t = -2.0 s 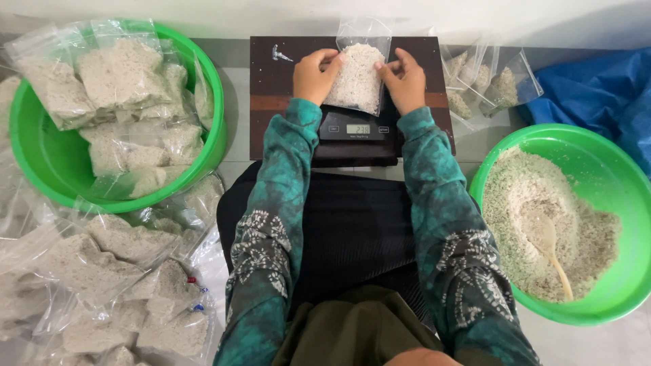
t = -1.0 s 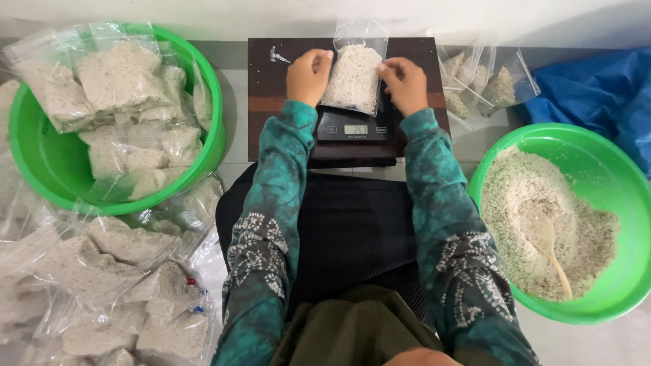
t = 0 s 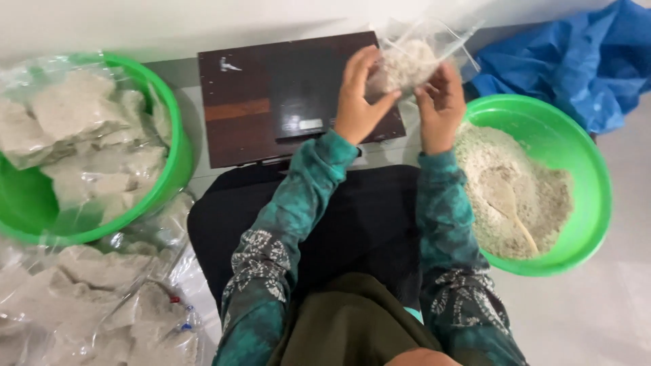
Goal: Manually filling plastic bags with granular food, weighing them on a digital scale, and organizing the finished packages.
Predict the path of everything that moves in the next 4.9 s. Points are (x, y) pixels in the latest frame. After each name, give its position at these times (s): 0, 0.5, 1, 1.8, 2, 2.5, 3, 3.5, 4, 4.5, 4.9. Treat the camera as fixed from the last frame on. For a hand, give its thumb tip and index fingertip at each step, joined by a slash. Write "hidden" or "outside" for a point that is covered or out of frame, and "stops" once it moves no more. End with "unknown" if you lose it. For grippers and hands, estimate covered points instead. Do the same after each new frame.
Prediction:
clear zip bag of grains: (409, 64) (478, 136) (515, 147) (493, 157) (497, 159) (498, 167) (501, 168) (506, 165) (504, 171) (512, 167) (508, 167)
wooden spoon: (506, 202) (506, 202) (511, 205) (516, 181) (566, 168) (613, 155) (631, 158) (516, 189) (613, 166) (601, 163) (530, 209)
left hand: (396, 94)/(381, 52) (475, 154)/(451, 131) (504, 161)/(494, 125) (473, 167)/(492, 125) (471, 168)/(494, 128) (471, 175)/(500, 138) (471, 177)/(500, 140) (485, 171)/(502, 133) (476, 179)/(503, 140) (476, 179)/(505, 140) (489, 177)/(489, 148)
right hand: (418, 93)/(442, 66) (522, 155)/(514, 160) (517, 224)/(524, 229) (509, 200)/(503, 204) (547, 191)/(540, 194) (586, 184)/(600, 178) (605, 183)/(624, 180) (506, 207)/(511, 210) (596, 200)/(604, 191) (588, 195)/(604, 184) (521, 206)/(542, 175)

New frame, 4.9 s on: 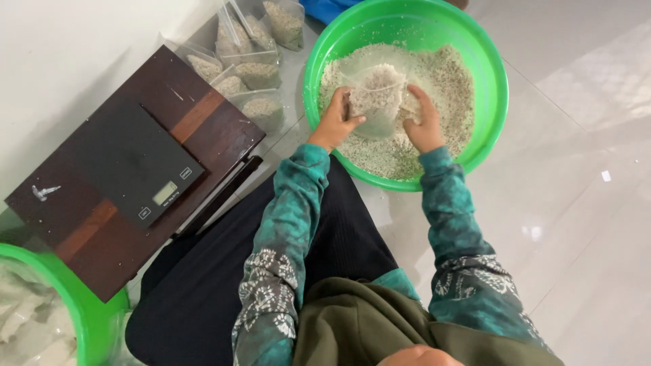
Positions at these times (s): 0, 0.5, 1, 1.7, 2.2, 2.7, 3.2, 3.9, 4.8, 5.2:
clear zip bag of grains: (376, 96) (397, 92) (389, 97) (380, 85) (376, 77) (345, 63) (141, 132) (98, 164) (101, 152) (100, 157)
left hand: (366, 117)/(350, 87) (369, 110)/(360, 74) (362, 107)/(363, 107) (373, 117)/(349, 87) (371, 110)/(346, 81) (325, 94)/(315, 72) (155, 178)/(113, 147) (141, 191)/(79, 169) (110, 200)/(118, 181) (143, 192)/(100, 185)
right hand: (412, 122)/(410, 83) (390, 117)/(402, 97) (397, 118)/(399, 94) (415, 97)/(414, 95) (392, 112)/(395, 83) (354, 97)/(367, 63) (187, 151)/(171, 112) (134, 196)/(102, 151) (124, 182)/(103, 143) (122, 188)/(107, 145)

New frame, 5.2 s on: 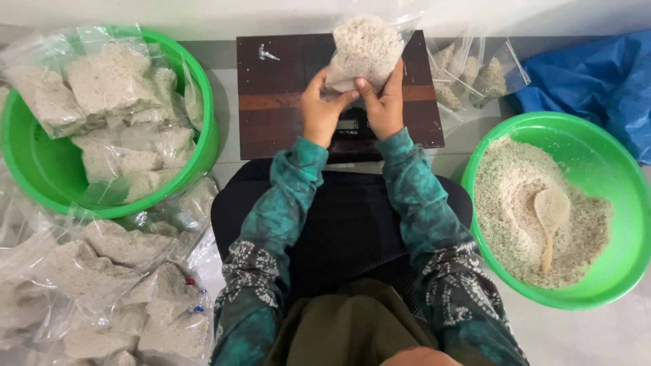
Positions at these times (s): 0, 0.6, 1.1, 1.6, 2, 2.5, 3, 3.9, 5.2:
clear zip bag of grains: (365, 52) (365, 52) (358, 56) (364, 57) (359, 67) (349, 53) (345, 60) (346, 66) (350, 63)
left hand: (356, 96)/(335, 69) (346, 98)/(350, 84) (348, 106)/(339, 69) (359, 107)/(343, 57) (355, 90)/(346, 63) (349, 74)/(328, 42) (340, 64)/(325, 37) (296, 55)/(291, 30) (337, 39)/(329, 17)
right hand: (359, 82)/(387, 48) (365, 82)/(392, 42) (364, 91)/(376, 51) (364, 95)/(380, 52) (370, 93)/(372, 60) (355, 69)/(359, 40) (353, 67)/(360, 40) (386, 60)/(390, 35) (372, 41)/(370, 27)

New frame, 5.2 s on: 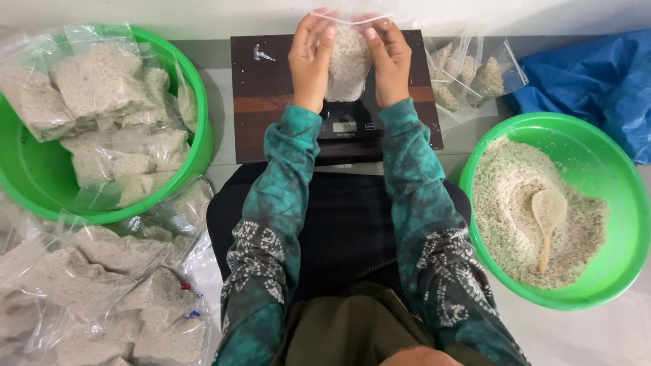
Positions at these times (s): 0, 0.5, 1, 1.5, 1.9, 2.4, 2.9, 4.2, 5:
clear zip bag of grains: (347, 57) (331, 110) (329, 140) (335, 134) (332, 132) (330, 127) (332, 127) (328, 125) (115, 142)
left hand: (334, 33)/(325, 11) (309, 97)/(307, 83) (301, 122)/(304, 111) (309, 112)/(313, 106) (320, 111)/(319, 105) (331, 116)/(316, 92) (331, 112)/(320, 101) (308, 103)/(312, 99) (37, 126)/(48, 118)
right hand: (368, 34)/(366, 20) (359, 94)/(352, 73) (365, 117)/(359, 103) (373, 109)/(366, 105) (356, 111)/(356, 107) (353, 108)/(356, 90) (349, 108)/(353, 99) (362, 97)/(349, 95) (141, 124)/(134, 103)

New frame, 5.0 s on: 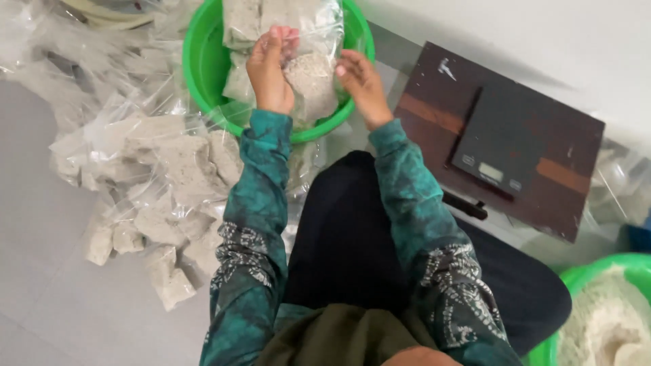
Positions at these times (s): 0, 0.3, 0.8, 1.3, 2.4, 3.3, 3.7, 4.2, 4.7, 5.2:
clear zip bag of grains: (310, 77) (301, 72) (305, 61) (308, 75) stops
empty clear zip bag: hidden hidden hidden hidden hidden hidden (293, 188) (308, 168) (383, 182) (492, 195)
left hand: (275, 35)/(281, 32) (267, 30)/(274, 32) (285, 21)/(272, 4) (252, 74)/(248, 57) (277, 224)/(264, 217) (293, 191)/(278, 174) (292, 189)/(283, 175) (302, 176)/(289, 157) (363, 165)/(366, 154) (490, 169)/(493, 161)
right hand: (339, 74)/(342, 53) (305, 79)/(317, 62) (304, 74)/(323, 58) (293, 75)/(303, 41) (407, 170)/(404, 160) (370, 172)/(367, 162) (373, 173)/(370, 164) (362, 178)/(365, 160) (400, 163)/(414, 135) (506, 179)/(538, 154)

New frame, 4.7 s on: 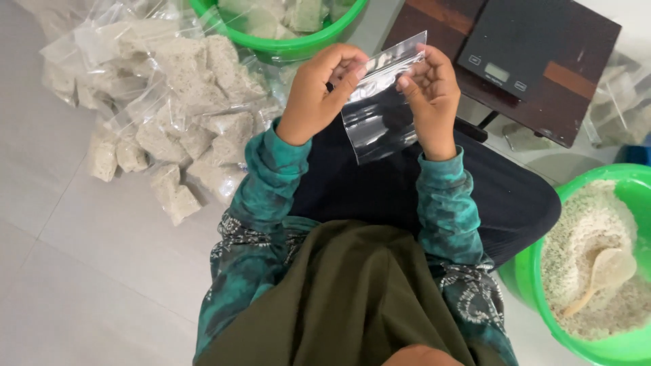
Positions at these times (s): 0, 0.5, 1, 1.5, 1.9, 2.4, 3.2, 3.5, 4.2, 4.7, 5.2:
empty clear zip bag: (382, 100) (497, 110) (571, 138) (566, 113) (578, 105) (590, 108) (590, 120) (592, 122) (593, 122) (609, 132) (612, 115)
left hand: (362, 75)/(365, 62) (499, 76)/(503, 68) (540, 109)/(544, 108) (558, 153)/(549, 142) (571, 162)/(565, 134) (579, 171)/(575, 130) (556, 167)/(602, 121) (571, 178)/(604, 131) (578, 161)/(603, 132) (571, 126)/(570, 128) (558, 97)/(571, 87)
right hand: (402, 82)/(419, 47) (513, 96)/(552, 64) (573, 129)/(611, 123) (571, 134)/(584, 119) (586, 138)/(585, 111) (578, 150)/(592, 112) (587, 154)/(588, 127) (573, 158)/(586, 129) (574, 157)/(583, 131) (569, 131)/(570, 130) (576, 128)/(601, 120)

